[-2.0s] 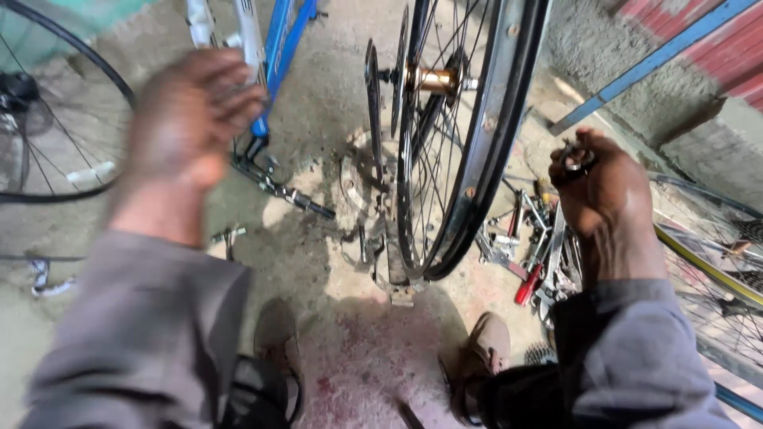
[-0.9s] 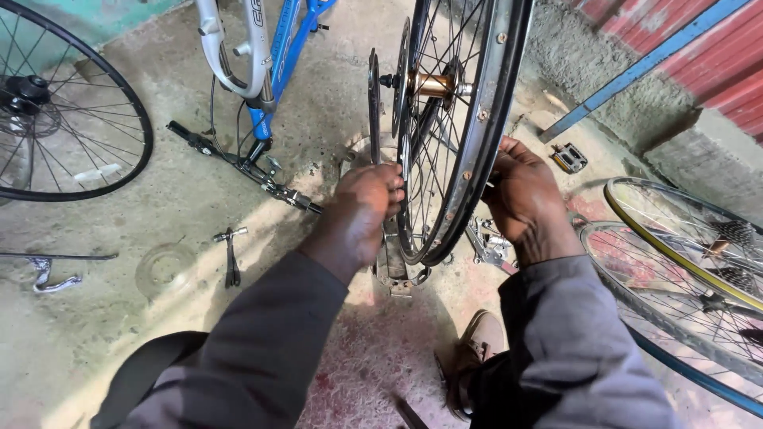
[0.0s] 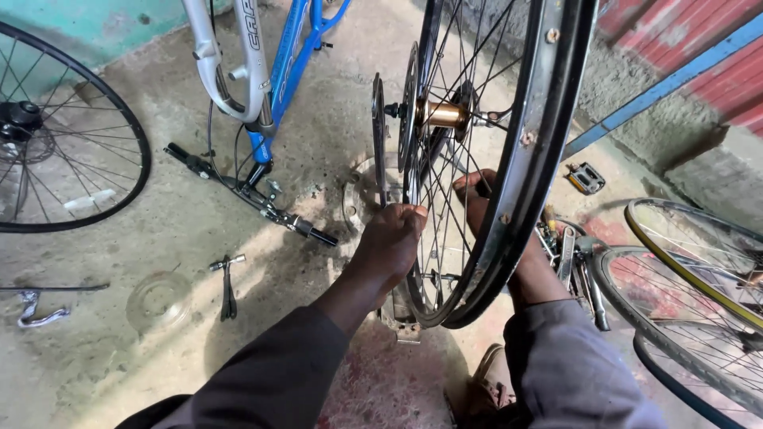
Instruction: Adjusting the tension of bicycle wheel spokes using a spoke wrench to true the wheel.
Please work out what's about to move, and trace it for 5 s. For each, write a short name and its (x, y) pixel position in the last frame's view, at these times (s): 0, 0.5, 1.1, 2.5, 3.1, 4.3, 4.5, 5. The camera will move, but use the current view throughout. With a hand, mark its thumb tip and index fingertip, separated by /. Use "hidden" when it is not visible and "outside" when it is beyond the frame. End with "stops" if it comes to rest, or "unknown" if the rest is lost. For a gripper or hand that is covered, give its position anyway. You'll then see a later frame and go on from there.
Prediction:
black bicycle wheel with gold hub: (448, 114) (444, 113) (439, 99) (442, 121) (451, 119) (447, 122) (445, 124) (444, 129)
left hand: (420, 212)/(425, 215) (298, 153)/(306, 162) (403, 194)/(411, 196) (282, 108)/(314, 95) (423, 134)/(400, 96) (415, 132)/(398, 125) (413, 134)/(396, 125) (394, 137)/(397, 122)
right hand: (463, 187)/(460, 186) (550, 178)/(548, 191) (461, 200)/(462, 199) (498, 181)/(485, 185) (513, 176)/(500, 175) (501, 182)/(493, 190) (503, 188)/(494, 192) (503, 180)/(494, 181)

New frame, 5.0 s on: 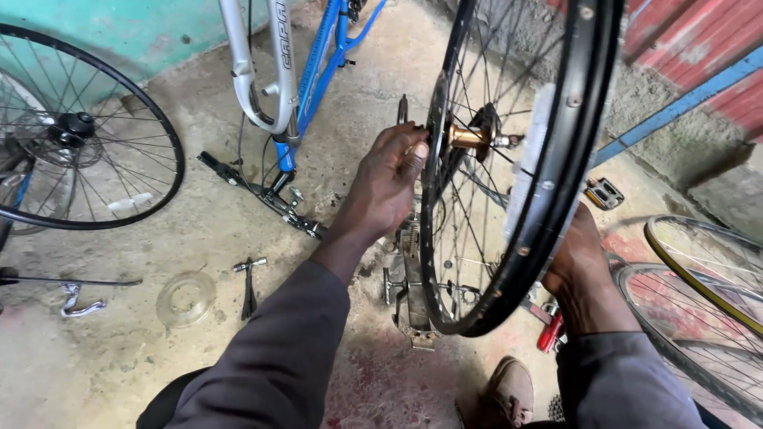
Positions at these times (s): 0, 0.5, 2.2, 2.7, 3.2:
black bicycle wheel with gold hub: (470, 138) (469, 125) (464, 91) stops
left hand: (421, 146)/(423, 132) (404, 139)/(413, 136) (326, 124)/(349, 122) (333, 163)/(329, 167) (347, 303)/(328, 301)
right hand: (524, 188)/(516, 189) (634, 178)/(626, 170) unknown

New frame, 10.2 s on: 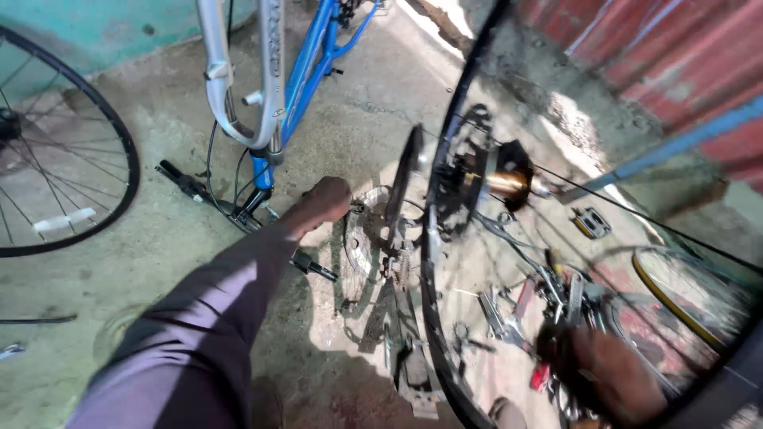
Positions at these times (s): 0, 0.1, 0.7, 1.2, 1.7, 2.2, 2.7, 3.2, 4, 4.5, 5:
black bicycle wheel with gold hub: (510, 182) (510, 182) (591, 215) (721, 326) (616, 245) (603, 232) (613, 234) (668, 271) outside (625, 246) (616, 239)
small metal spoke wrench: hidden hidden hidden (586, 296) (605, 314) (628, 337) (659, 368) hidden hidden hidden hidden
left hand: (350, 198)/(346, 194) (354, 209)/(351, 217) (495, 245)/(496, 264) (473, 235)/(523, 226) (469, 237)/(482, 246) (490, 282)/(488, 288) (507, 272)/(502, 290) (517, 277)/(535, 287) (674, 393)/(673, 319) (524, 286)/(521, 298) (517, 268)/(512, 276)

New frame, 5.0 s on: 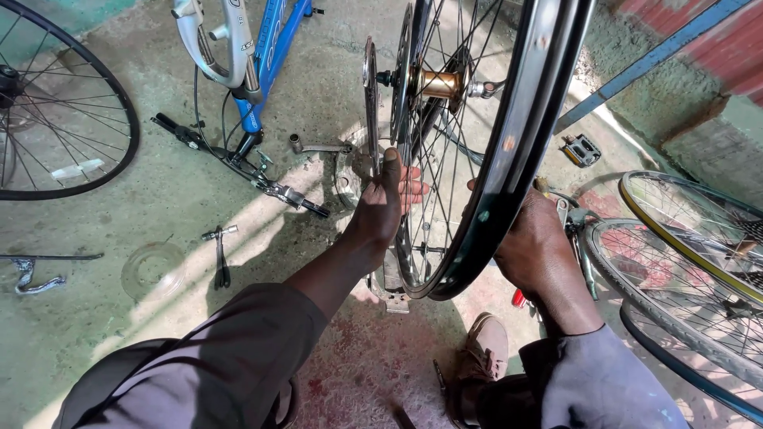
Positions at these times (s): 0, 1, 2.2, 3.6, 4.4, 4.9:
small metal spoke wrench: hidden (437, 235) (433, 246) (432, 261) (432, 248) (430, 252)
left hand: (392, 147)/(415, 170) (421, 205)/(413, 220) (412, 221)/(415, 237) (413, 240)/(411, 250) (420, 221)/(421, 241) (428, 228)/(426, 251)
right hand: (473, 219)/(476, 196) (441, 267)/(435, 256) (429, 250)/(423, 246) (434, 251)/(427, 256) (422, 260)/(425, 246) (424, 263)/(428, 250)

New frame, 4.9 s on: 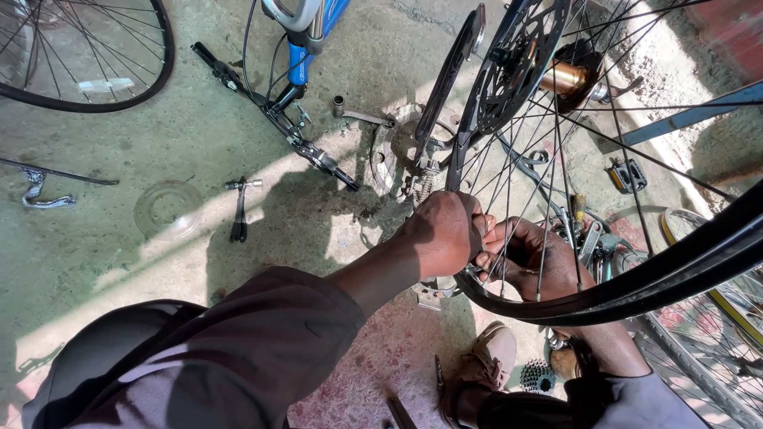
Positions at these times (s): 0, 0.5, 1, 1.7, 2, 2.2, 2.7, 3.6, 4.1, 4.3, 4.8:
small metal spoke wrench: (486, 249) (483, 254) (487, 255) (486, 241) (490, 242) (487, 249) (486, 254) (483, 263) (487, 267) (484, 269) hidden
left hand: (491, 224)/(481, 247) (468, 252)/(468, 251) (489, 246)/(466, 247) (462, 216)/(464, 206) (476, 211)/(476, 222) (503, 175)/(491, 218) (515, 165)/(499, 232) (518, 166)/(498, 214) (523, 169)/(495, 215) (524, 167)/(493, 210) (530, 177)/(498, 221)
right hand: (478, 259)/(484, 246) (480, 262)/(486, 239) (485, 263)/(492, 243) (479, 253)/(489, 229) (478, 253)/(486, 234) (472, 249)/(481, 233) (482, 251)/(489, 242) (475, 256)/(475, 247) (472, 248)/(481, 245) (473, 245)/(485, 244) (494, 237)/(494, 235)

